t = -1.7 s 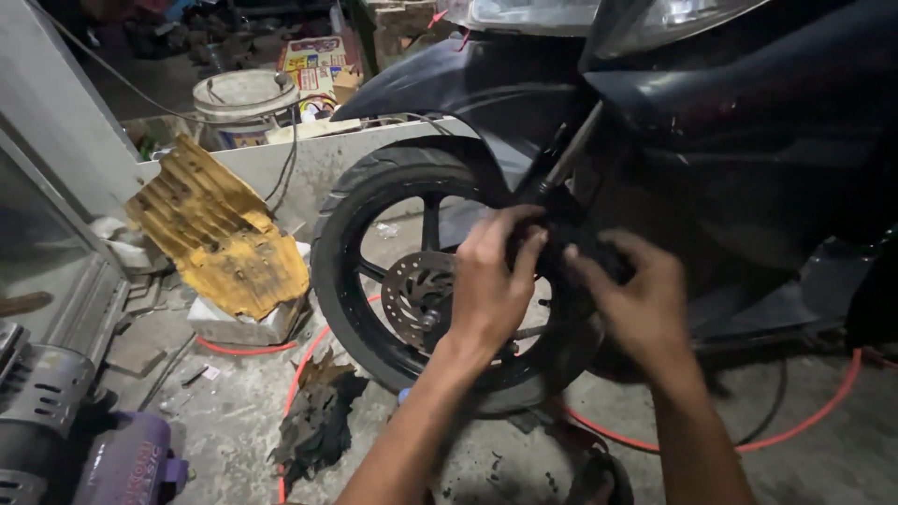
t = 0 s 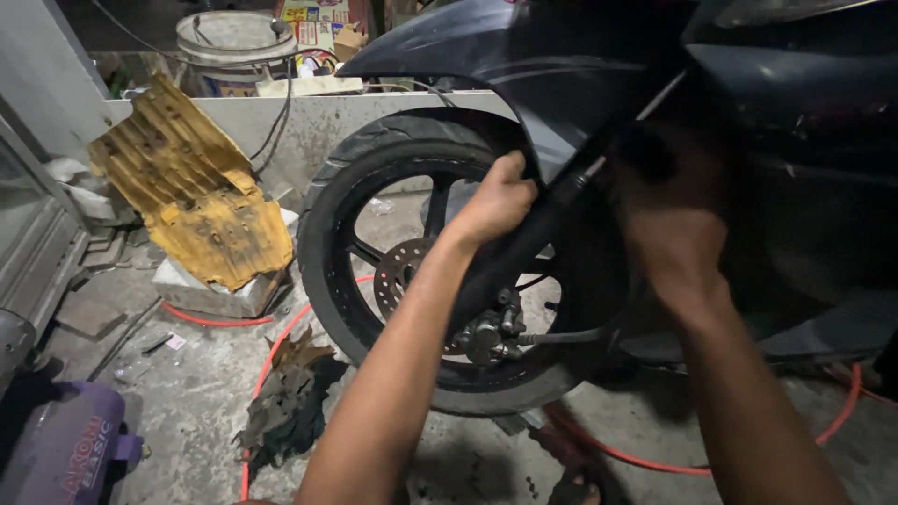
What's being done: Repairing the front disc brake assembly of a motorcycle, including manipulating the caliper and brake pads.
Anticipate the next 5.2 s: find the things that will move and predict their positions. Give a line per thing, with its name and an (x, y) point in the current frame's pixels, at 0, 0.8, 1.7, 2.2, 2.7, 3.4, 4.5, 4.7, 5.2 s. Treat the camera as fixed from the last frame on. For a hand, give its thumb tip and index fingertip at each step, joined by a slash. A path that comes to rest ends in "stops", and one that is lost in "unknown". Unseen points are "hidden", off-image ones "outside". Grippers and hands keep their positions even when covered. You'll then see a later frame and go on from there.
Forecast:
small dark rag: (645, 151) hidden (640, 161) (642, 188) (645, 217) (621, 222) (624, 202) (621, 226) (613, 287)
left hand: (526, 191)/(543, 176) (532, 182)/(548, 162) (534, 168)/(552, 141) (535, 166)/(557, 137) (524, 169)/(548, 139) (518, 196)/(536, 178) (517, 145)/(525, 127) (511, 168)/(517, 156) (527, 169)/(523, 135)
right hand: (625, 165)/(648, 148) (658, 169)/(654, 167) (629, 165)/(641, 142) (618, 183)/(619, 160) (609, 212)/(648, 222) (588, 213)/(624, 213) (642, 232)/(654, 200) (640, 256)/(653, 250) (644, 243)/(643, 256)

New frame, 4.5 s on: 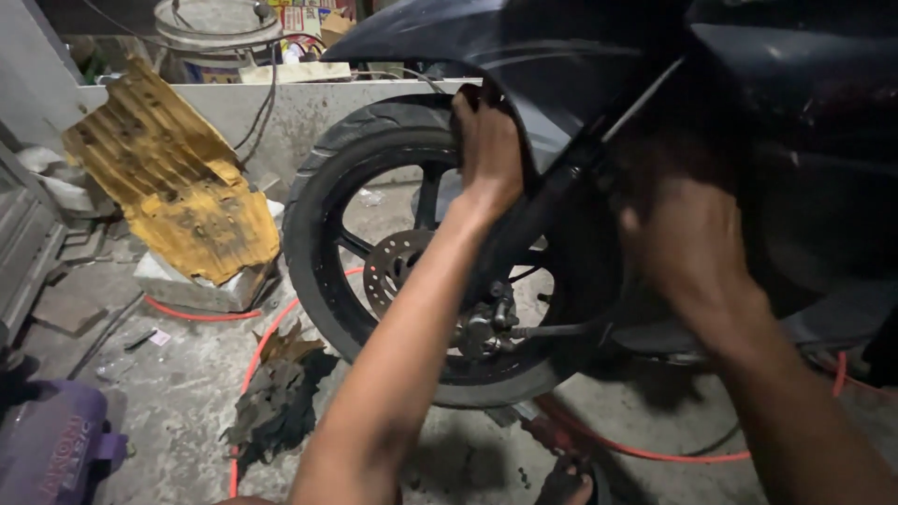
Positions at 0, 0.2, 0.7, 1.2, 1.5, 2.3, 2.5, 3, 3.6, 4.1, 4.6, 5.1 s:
small dark rag: (617, 182) (614, 207) (605, 270) (596, 333) (591, 371) (610, 227) (604, 220) (591, 206) (579, 193) (610, 181) hidden hidden
left hand: (508, 124)/(516, 104) (501, 147)/(507, 135) (518, 149)/(514, 112) (515, 177)/(515, 162) (506, 254)/(505, 214) (471, 374)/(468, 335) (395, 400)/(389, 369) (461, 309)/(450, 289) (509, 187)/(520, 224) (507, 187)/(520, 219) (503, 194)/(512, 219) (497, 187)/(513, 216)
right hand: (635, 213)/(648, 180) (632, 237)/(646, 231) (637, 224)/(636, 238) (607, 253)/(595, 245) (591, 382)/(586, 351) (594, 228)/(610, 235) (606, 194)/(615, 183) (607, 181)/(611, 165) (601, 195)/(605, 174) (590, 186)/(608, 176) (580, 198)/(574, 163) (613, 227)/(630, 235)

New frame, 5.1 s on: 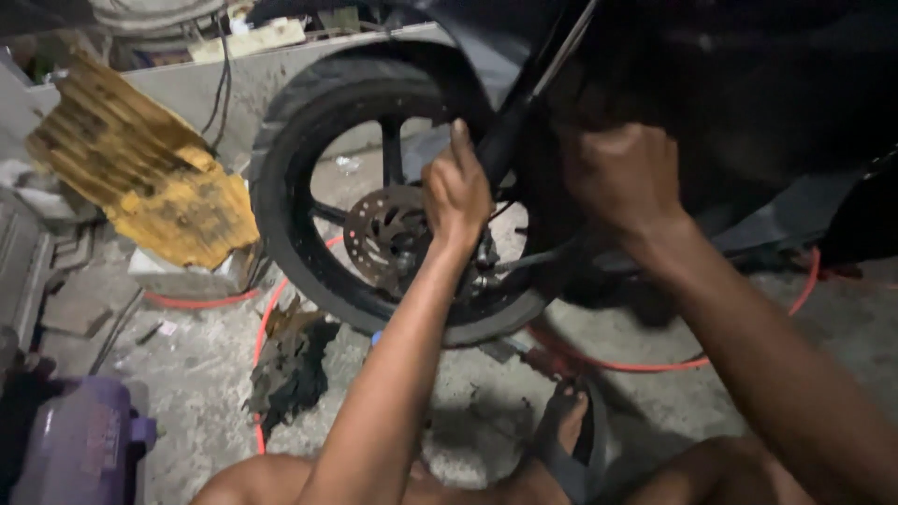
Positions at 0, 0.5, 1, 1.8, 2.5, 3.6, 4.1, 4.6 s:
small dark rag: hidden hidden (573, 93) (567, 105) (562, 119) (561, 141) (519, 328) (474, 353)
left hand: (451, 127)/(475, 156) (454, 132)/(474, 152) (458, 132)/(473, 153) (448, 137)/(468, 162) (459, 137)/(472, 161) (456, 143)/(467, 155) (441, 281)/(474, 282) (446, 341)/(476, 333)
right hand: (575, 153)/(592, 159) (560, 148)/(569, 153) (553, 131)/(556, 146) (553, 86)/(568, 78) (556, 153)/(554, 149) (550, 145)/(557, 130) (530, 341)/(531, 307) (484, 375)/(481, 348)

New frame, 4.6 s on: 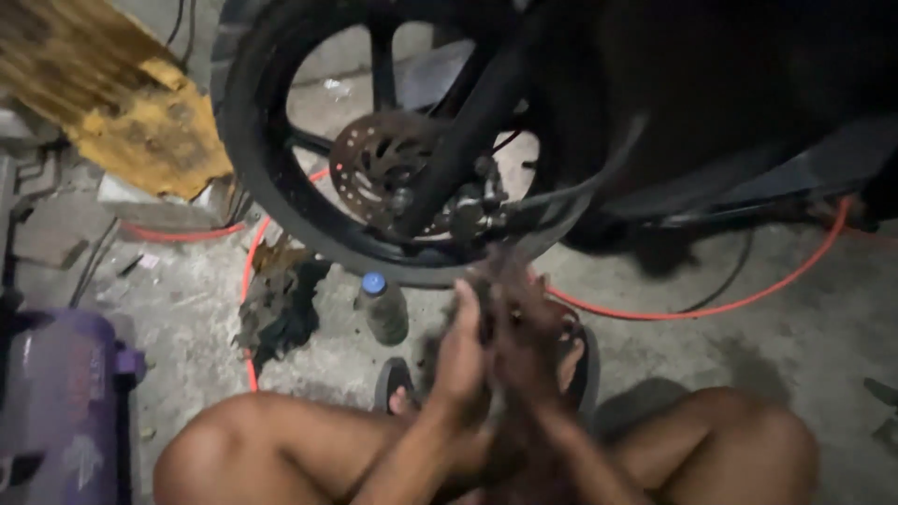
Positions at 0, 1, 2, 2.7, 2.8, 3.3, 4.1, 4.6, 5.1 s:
small dark rag: (485, 306) (495, 184) (498, 186) (525, 183) (489, 186) (461, 331) (429, 305) (423, 315) (474, 303)
left hand: (457, 293)/(488, 285) (444, 87)/(449, 105) (411, 282)/(426, 274) (427, 292)/(441, 284) (427, 289)/(444, 286) (454, 317)/(460, 347) (434, 299)/(426, 290) (411, 295)/(417, 291) (460, 324)/(464, 290)
right hand: (496, 329)/(493, 301) (509, 163)/(519, 157) (498, 190)/(497, 178) (503, 190)/(505, 170) (486, 193)/(492, 182) (481, 343)/(478, 310) (510, 374)/(517, 369) (502, 373)/(507, 359) (510, 347)/(501, 347)

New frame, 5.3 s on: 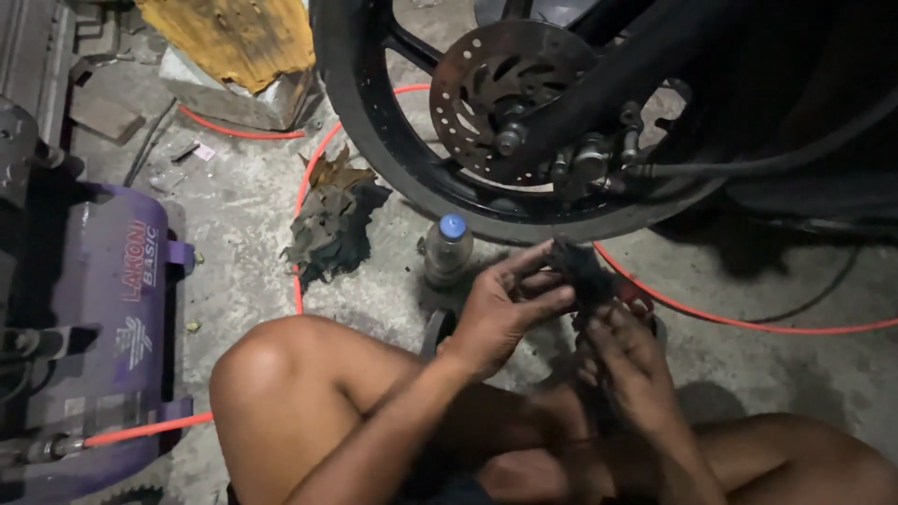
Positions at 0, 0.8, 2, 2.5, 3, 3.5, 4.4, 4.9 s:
small dark rag: (582, 272) (578, 271) (520, 243) stops
small metal wrench: (581, 314) (570, 332) (638, 172) (611, 189) (604, 176) (627, 179) (640, 155) (644, 178)
left hand: (561, 300)/(562, 243) (558, 280)/(564, 258) (517, 236)/(514, 230) (506, 235)/(505, 230) (501, 232)/(498, 228) stops
right hand: (595, 332)/(590, 322) (594, 323)/(583, 334) (649, 212)/(613, 233) (615, 173)/(601, 169) (582, 194)/(580, 188) (642, 213)/(623, 214) (647, 192)/(642, 211) (648, 209)/(638, 218)

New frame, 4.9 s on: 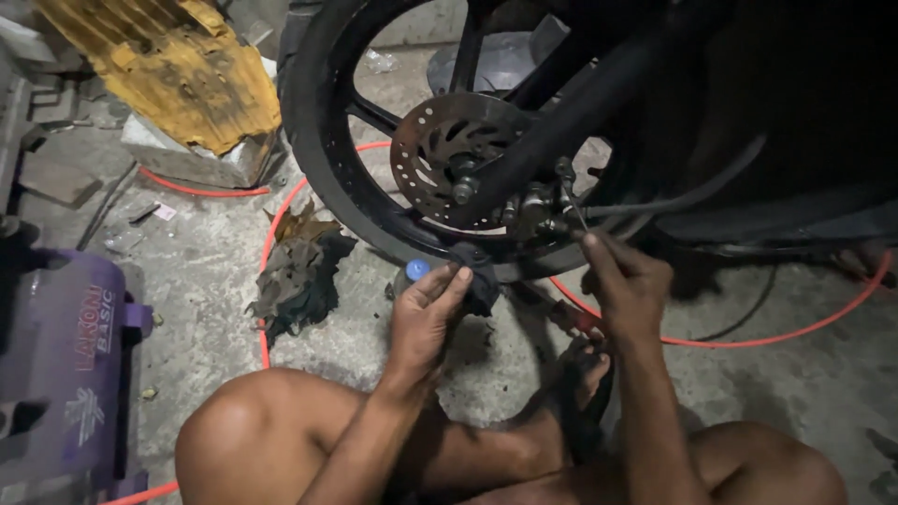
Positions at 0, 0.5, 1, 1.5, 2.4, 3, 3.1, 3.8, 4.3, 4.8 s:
small dark rag: (474, 275) (591, 152) (601, 151) (598, 161) (575, 154) (575, 167) (540, 181) (526, 239) (518, 303) (531, 333)
small metal wrench: (578, 215) (617, 301) (590, 316) (601, 334) (618, 363) (616, 294) (603, 303) (571, 352) hidden hidden
left hand: (463, 275)/(459, 268) (583, 189)/(602, 162) (588, 170)/(602, 158) (585, 162)/(596, 161) (571, 177)/(582, 166) (561, 190)/(574, 168) (537, 203)/(550, 183) (527, 268)/(542, 251) (510, 308)/(517, 291) (517, 325)/(501, 310)
right hand: (584, 241)/(577, 249) (638, 340)/(635, 330) (610, 342)/(607, 332) (666, 314)/(683, 311) (634, 371)/(631, 360) (626, 330)/(612, 331) (616, 337)/(602, 337) (591, 383)/(585, 380) (575, 364)/(575, 354) (521, 338)/(532, 315)

